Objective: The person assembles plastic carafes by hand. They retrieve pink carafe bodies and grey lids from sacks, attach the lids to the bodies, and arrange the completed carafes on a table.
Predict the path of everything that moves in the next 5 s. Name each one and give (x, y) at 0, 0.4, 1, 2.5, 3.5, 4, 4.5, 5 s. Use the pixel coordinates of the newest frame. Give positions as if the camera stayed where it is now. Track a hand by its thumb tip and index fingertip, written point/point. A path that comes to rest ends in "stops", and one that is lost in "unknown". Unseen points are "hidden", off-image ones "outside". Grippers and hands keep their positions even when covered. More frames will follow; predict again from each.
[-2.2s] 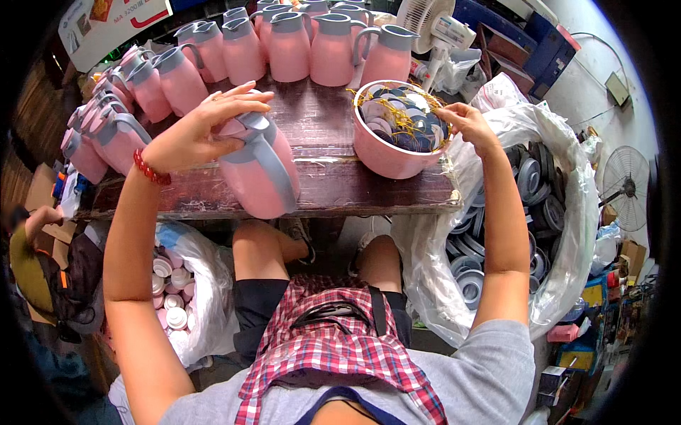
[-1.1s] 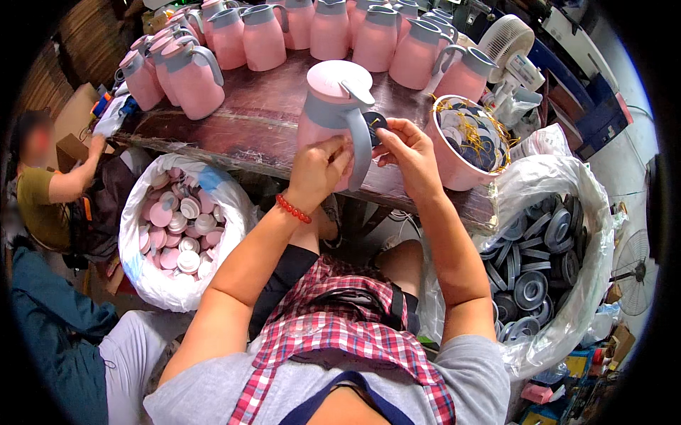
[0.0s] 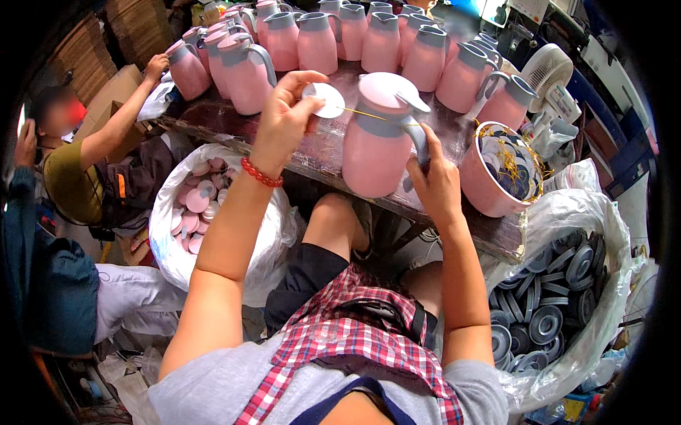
pink carafe with grey handle: (380, 138) (271, 100) (234, 100) stops
pink carafe with grey handle: (282, 42) (282, 42) (282, 42) (371, 127) (363, 216) (353, 256) (339, 228) (368, 228)
pink carafe with grey handle: (317, 45) (317, 45) (316, 37) (440, 99) stops
round tag with gold string: (325, 101) (275, 95) (234, 93) hidden hidden hidden hidden hidden
grey round carafe base: hidden hidden hidden hidden (432, 218) (408, 251) hidden hidden
left hand: (324, 101)/(329, 86) (310, 143)/(305, 129) (328, 42)/(314, 26) (396, 106)/(370, 70) (281, 207)/(300, 193) (295, 226)/(315, 245) (294, 245)/(285, 194) (229, 260)/(229, 243)
right hand: (411, 161)/(425, 125) (304, 119)/(311, 93) (539, 270)/(533, 268) (488, 322)/(487, 321) (434, 232)/(428, 206) (393, 309)/(401, 254) (427, 204)/(409, 203) (433, 227)/(416, 222)

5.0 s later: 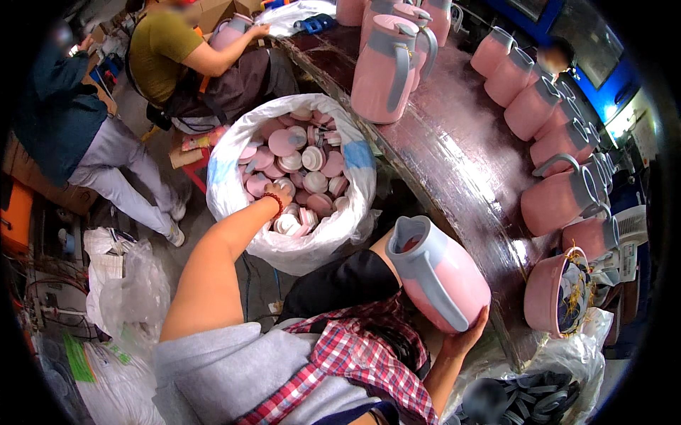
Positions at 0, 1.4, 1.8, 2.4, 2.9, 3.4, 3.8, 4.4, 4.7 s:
pink carafe with grey handle: (439, 276) (462, 316) (472, 302) (445, 342) (471, 291) (518, 309) (525, 246) (512, 213) (512, 213)
round tag with gold string: hidden hidden hidden hidden hidden hidden hidden (615, 297) (570, 255)
grey round carafe base: hidden (510, 364) (526, 343) (488, 391) hidden hidden hidden hidden hidden
pink lid with grey lever: hidden (397, 245) (425, 240) (375, 267) (462, 286) (548, 260) (553, 209) (551, 190) (551, 190)
left hand: (278, 215)/(287, 198) (424, 221)/(417, 253) (433, 231)/(445, 222) (422, 232)/(420, 259) (454, 305)/(498, 251) (523, 286)/(570, 257) (532, 215)/(559, 224) (501, 207)/(509, 201) (506, 235)/(516, 221)
right hand: (488, 308)/(476, 293) (460, 379)/(513, 358) (496, 360)/(508, 337) (458, 396)/(468, 404) (511, 306)/(497, 287) (499, 306)/(488, 298) (583, 316)/(583, 312) (611, 301)/(609, 295) (568, 253)/(562, 246)

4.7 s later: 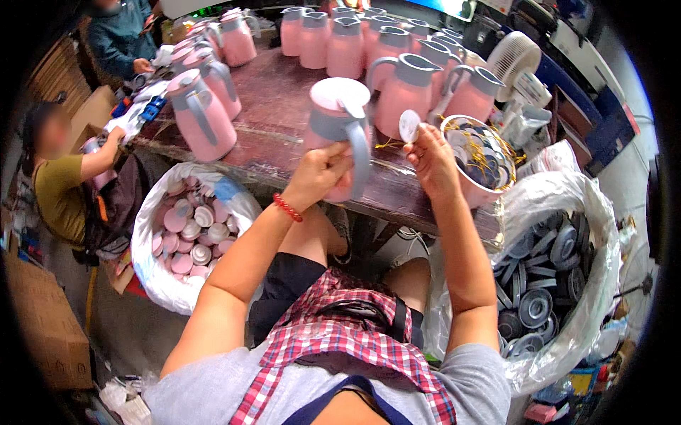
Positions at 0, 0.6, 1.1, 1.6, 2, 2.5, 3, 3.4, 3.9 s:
pink carafe with grey handle: (202, 117) (202, 117) (202, 117) (202, 117) (202, 117) (183, 108) (169, 110) stops
pink carafe with grey handle: (338, 138) (338, 138) (338, 138) (338, 138) (324, 143) (222, 110) (206, 99) stops
pink carafe with grey handle: (404, 96) (404, 96) (404, 96) (404, 96) (404, 96) (404, 96) (404, 96) (404, 102) (355, 130)
round tag with gold string: (410, 126) (378, 144) (378, 150) (370, 146) (293, 125) (211, 87) stops
pink lid with grey lever: (339, 95) (339, 95) (339, 95) (339, 95) (325, 96) (213, 74) (184, 71) stops
left hand: (349, 161)/(354, 144) (329, 139)/(341, 140) (351, 175)/(368, 169) (350, 160)/(369, 141) (279, 124)/(280, 101) (198, 139)/(192, 134) (347, 93)/(345, 57) (416, 79)/(400, 63) (331, 111)/(303, 96)
right hand: (427, 127)/(417, 127) (395, 139)/(388, 136) (382, 144)/(378, 138) (373, 167)/(393, 134) (357, 162)/(366, 122) (242, 115)/(247, 82) (335, 199)/(334, 192) (507, 286)/(508, 282) (532, 301)/(544, 300)

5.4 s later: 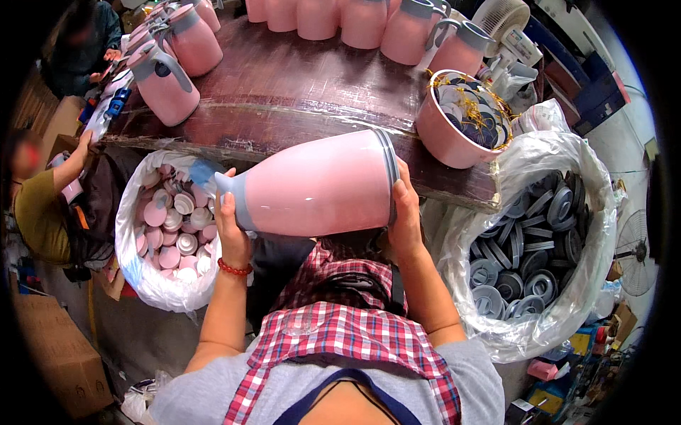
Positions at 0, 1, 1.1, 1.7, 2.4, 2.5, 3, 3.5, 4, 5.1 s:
pink carafe with grey handle: (311, 186) (325, 200) (316, 192) (354, 205) (354, 183) (357, 184) (342, 212) (346, 251) (344, 169) (321, 104)
grey round carafe base: (388, 175) (417, 154) (410, 147) hidden hidden hidden (443, 208) hidden hidden hidden
pink lid with grey lever: hidden hidden hidden hidden (251, 187) (252, 190) (230, 228) (369, 340) (323, 129) (320, 55)
left hand: (224, 193)/(237, 172) (227, 209)/(245, 199) (224, 212)/(233, 195) (176, 211)/(155, 201) (240, 181)/(248, 162) (245, 184)/(251, 166) (224, 190)/(252, 191) (355, 372)/(393, 352) (324, 156)/(366, 94) (290, 129)/(295, 110)
right hand: (394, 183)/(380, 152) (415, 189)/(400, 169) (398, 191)/(390, 170) (416, 197)/(399, 189) (436, 202)/(422, 179) (439, 211)/(423, 186) (417, 250)/(411, 209) (344, 196)/(328, 212) (440, 162)/(433, 168) (511, 106)/(511, 99)

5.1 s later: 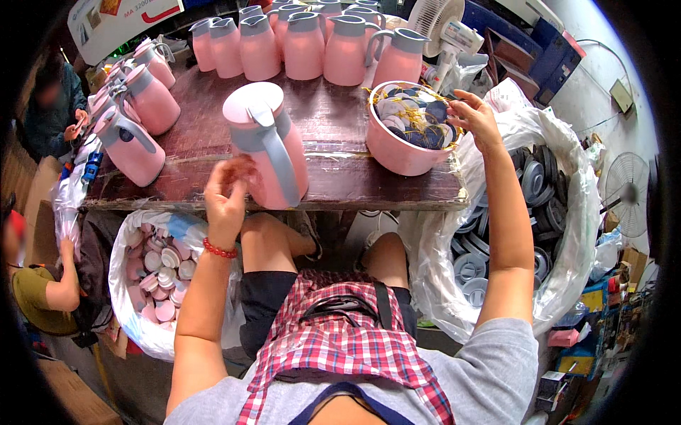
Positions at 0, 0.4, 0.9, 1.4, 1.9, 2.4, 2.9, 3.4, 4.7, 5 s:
round tag with gold string: hidden hidden (460, 82) (451, 83) (450, 77) (446, 118) (472, 92) (453, 82) (479, 89) (486, 65)
left hand: (243, 176)/(244, 158) (260, 194)/(264, 184) (263, 195)/(268, 186) (260, 199)/(265, 191) (269, 205)/(272, 195) (268, 209)/(269, 199) (261, 212)/(263, 202) (290, 220)/(292, 210) (434, 118)/(427, 91) (445, 119)/(424, 77)
right hand: (454, 100)/(454, 93) (435, 118)/(437, 110) (470, 76)/(466, 79) (457, 77)/(456, 77) (453, 74)/(451, 68) (441, 124)/(452, 114) (474, 83)/(471, 82) (448, 72)/(450, 71) (483, 76)/(480, 75) (492, 51)/(488, 49)

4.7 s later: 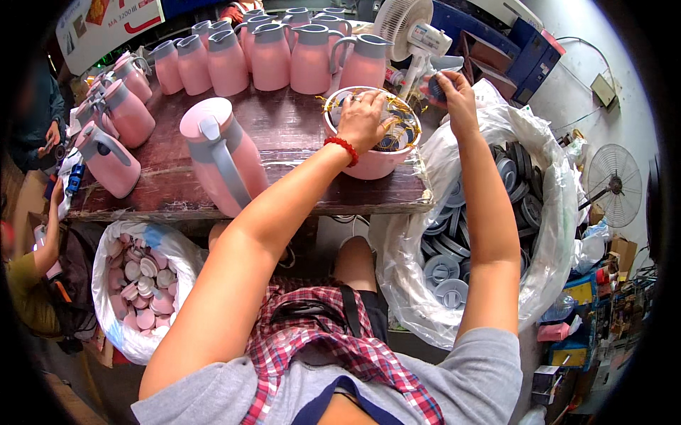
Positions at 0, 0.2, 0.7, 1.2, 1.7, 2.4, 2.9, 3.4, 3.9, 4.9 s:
pink carafe with grey handle: (226, 156) (226, 156) (226, 156) (226, 156) (226, 156) (226, 156) (226, 156) (223, 166) (191, 159) (106, 164)
round tag with gold string: (437, 88) (442, 63) (412, 76) (436, 102) (270, 163) (263, 156) (250, 171) (187, 157) (159, 155) hidden
pink lid with grey lever: (206, 119) (206, 119) (206, 119) (206, 119) (206, 119) (206, 119) (206, 119) (214, 116) (176, 116) (88, 141)
left hand: (391, 121)/(384, 94) (401, 121)/(379, 81) (364, 94)/(352, 93) (353, 103)/(349, 87) (226, 179)/(236, 182) (223, 179)/(239, 169) (240, 188)/(252, 175) (177, 153)/(188, 133) (151, 153)/(152, 142) (144, 183)/(125, 173)
right hand: (440, 74)/(438, 74) (446, 48)/(443, 46) (417, 57)/(412, 55) (440, 87)/(436, 84) (273, 149)/(273, 147) (268, 151)/(265, 137) (250, 179)/(248, 163) (247, 186)/(250, 136) (226, 149)/(222, 119) (197, 149)/(196, 139)

